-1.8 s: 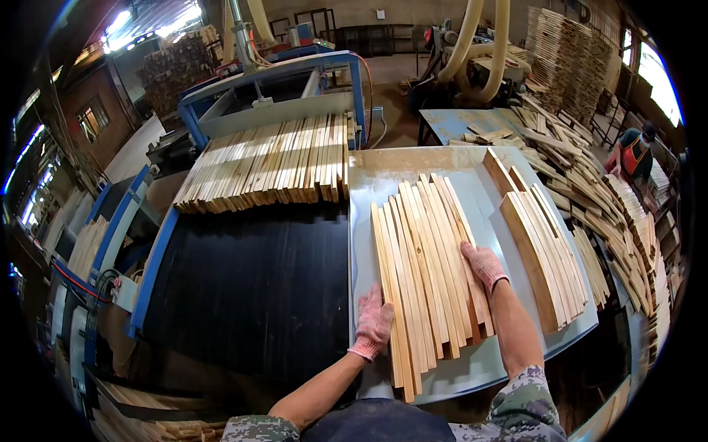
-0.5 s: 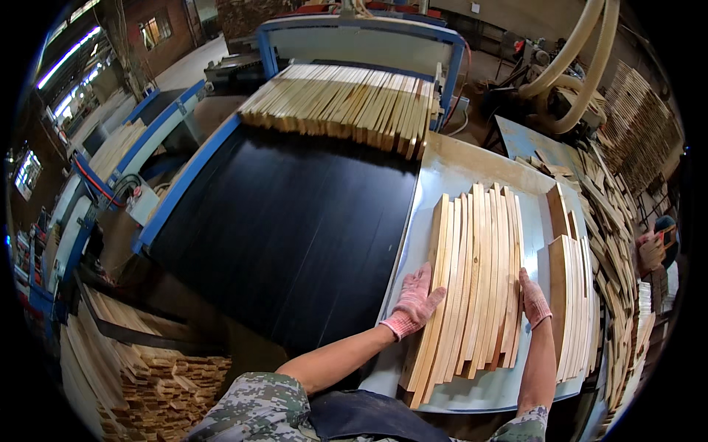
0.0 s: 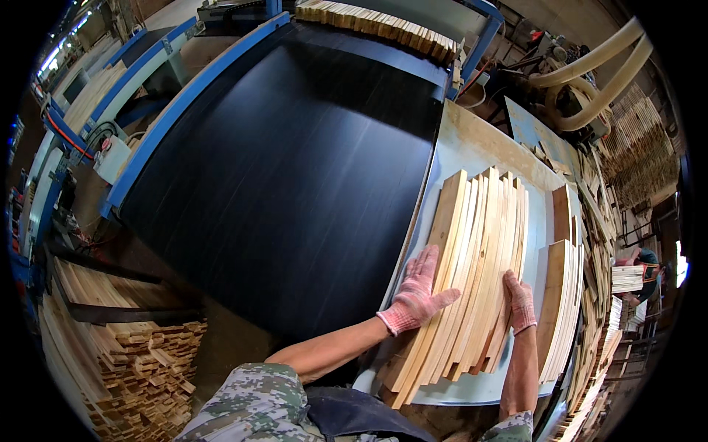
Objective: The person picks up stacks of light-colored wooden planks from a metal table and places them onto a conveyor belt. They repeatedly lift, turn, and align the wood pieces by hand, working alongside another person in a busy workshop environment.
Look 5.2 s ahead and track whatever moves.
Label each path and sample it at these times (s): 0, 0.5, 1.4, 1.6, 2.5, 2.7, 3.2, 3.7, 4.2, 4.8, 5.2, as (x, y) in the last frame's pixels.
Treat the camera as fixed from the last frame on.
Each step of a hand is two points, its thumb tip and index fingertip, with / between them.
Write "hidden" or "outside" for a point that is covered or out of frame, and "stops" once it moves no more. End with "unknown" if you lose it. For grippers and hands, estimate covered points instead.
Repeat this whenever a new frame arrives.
medium bundle of pale planks: (470, 282) (350, 242) hidden hidden hidden hidden hidden hidden hidden hidden hidden
left hand: (457, 293)/(431, 247) (299, 233)/(302, 194) (446, 351)/(448, 306) (494, 411)/(500, 389) (543, 426)/(539, 424) (540, 427)/(536, 424) (547, 433)/(542, 429) (553, 431)/(548, 428) (570, 418)/(572, 408) (568, 411)/(572, 407) (554, 421)/(561, 415)
right hand: (509, 271)/(502, 279) (395, 234)/(405, 247) (416, 418)/(416, 414) (454, 438)/(447, 441) outside outside/(503, 439) outside outside outside outside outside

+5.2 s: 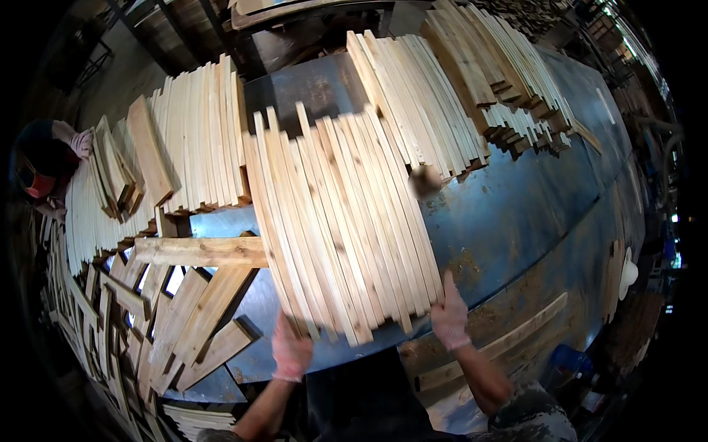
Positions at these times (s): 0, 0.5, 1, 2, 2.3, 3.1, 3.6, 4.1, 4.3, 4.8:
wide bundle of knotty pale planks: (337, 227) (350, 292) (368, 300) outside hidden hidden hidden hidden hidden hidden
left hand: (307, 330)/(285, 304) (283, 322)/(263, 305) (290, 312)/(295, 303) outside unknown
right hand: (440, 302)/(450, 270) (447, 279)/(450, 257) (432, 276)/(438, 257) (383, 391)/(388, 381) unknown

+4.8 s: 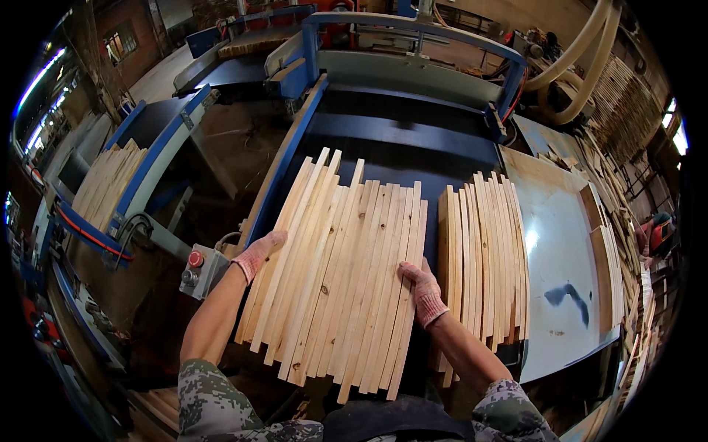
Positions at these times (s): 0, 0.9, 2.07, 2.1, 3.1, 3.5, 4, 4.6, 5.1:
wide bundle of knotty pale planks: (337, 276) (333, 261) stops
left hand: (286, 231)/(292, 237) (418, 283)/(420, 263) (610, 365)/(600, 368) (612, 364)/(602, 368) (628, 360)/(624, 360) (638, 336)/(635, 327) (644, 328)/(644, 314) (645, 330)/(644, 322) (645, 334)/(644, 328)
right hand: (404, 265)/(416, 255) (364, 267)/(366, 265) (569, 415)/(567, 415) (568, 417)/(567, 419) (616, 381)/(611, 383) (634, 362)/(634, 369) (638, 356)/(641, 362) (641, 342)/(640, 347) (643, 340)/(643, 343)

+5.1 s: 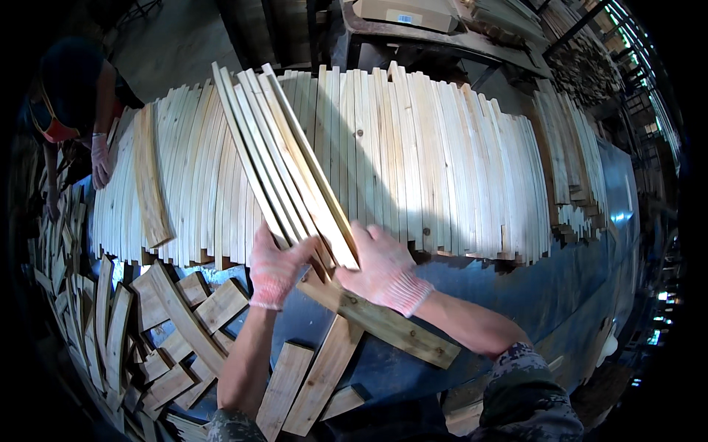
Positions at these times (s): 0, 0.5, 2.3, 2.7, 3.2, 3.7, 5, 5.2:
small bundle of pale planks: (274, 171) (289, 177) hidden hidden outside hidden hidden hidden
pair of orange-brown planks: (310, 166) (321, 174) hidden hidden outside outside hidden hidden
left hand: (314, 238)/(288, 218) (287, 201)/(257, 191) unknown
right hand: (342, 270)/(358, 227) (321, 172)/(327, 184) unknown

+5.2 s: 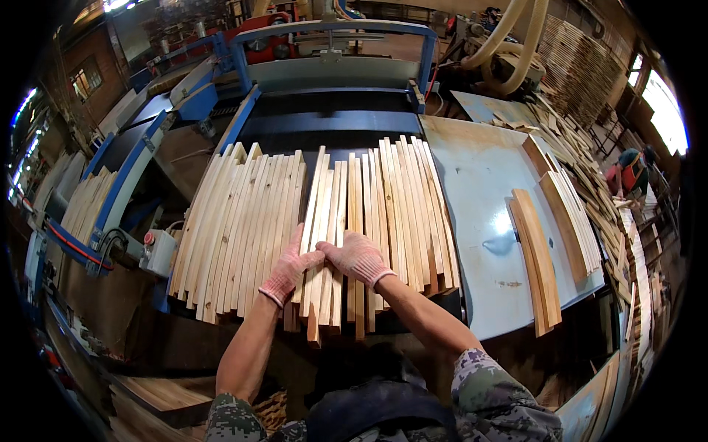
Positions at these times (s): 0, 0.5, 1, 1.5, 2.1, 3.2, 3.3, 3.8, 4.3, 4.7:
medium bundle of pale planks: (400, 221) (400, 221) (391, 220) (399, 226) (400, 221) (422, 206) (422, 209) (413, 222) stops
small bundle of pale planks: (322, 238) (320, 217) (314, 225) stops
thin bunch of pale planks with one long plank: (562, 219) (562, 219) (562, 219) (564, 219) (556, 231) (374, 220) (372, 220) (361, 225) stops
left hand: (323, 250)/(311, 228) (351, 247)/(335, 218) (356, 225)/(348, 217) (360, 230)/(333, 219) (369, 231)/(353, 220) (343, 249)/(368, 249) (343, 256)/(364, 256) (351, 299)/(357, 295) (322, 265)/(311, 241) (363, 228)/(347, 197)
right hand: (320, 245)/(345, 252) (315, 262)/(319, 247) (474, 263)/(476, 241) (566, 246)/(577, 231) (561, 256)/(574, 237) (361, 223)/(377, 212) (360, 227)/(382, 214) (356, 230)/(384, 202) (340, 250)/(367, 225) (424, 265)/(441, 237)

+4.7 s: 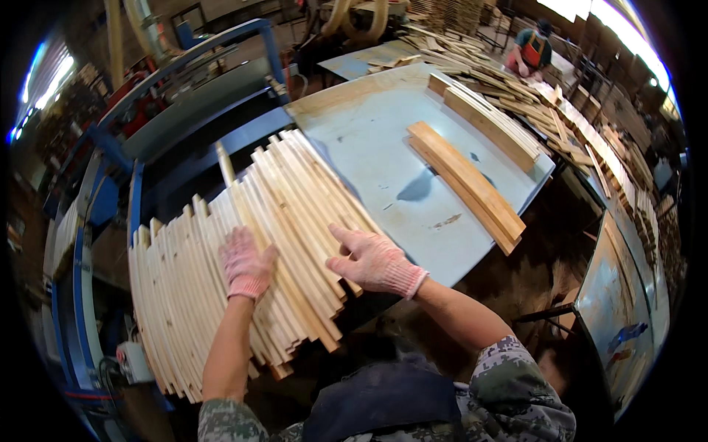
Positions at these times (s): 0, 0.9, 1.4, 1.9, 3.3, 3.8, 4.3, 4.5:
left hand: (270, 249)/(242, 229) (151, 376)/(130, 384) (146, 368)/(122, 364) (195, 357)/(197, 337) (469, 245)/(469, 238) stops
right hand: (332, 261)/(338, 223) (379, 187)/(372, 181) (371, 203)/(367, 196) (378, 236)/(377, 223) (487, 248)/(496, 208) (494, 247)/(500, 207) stops

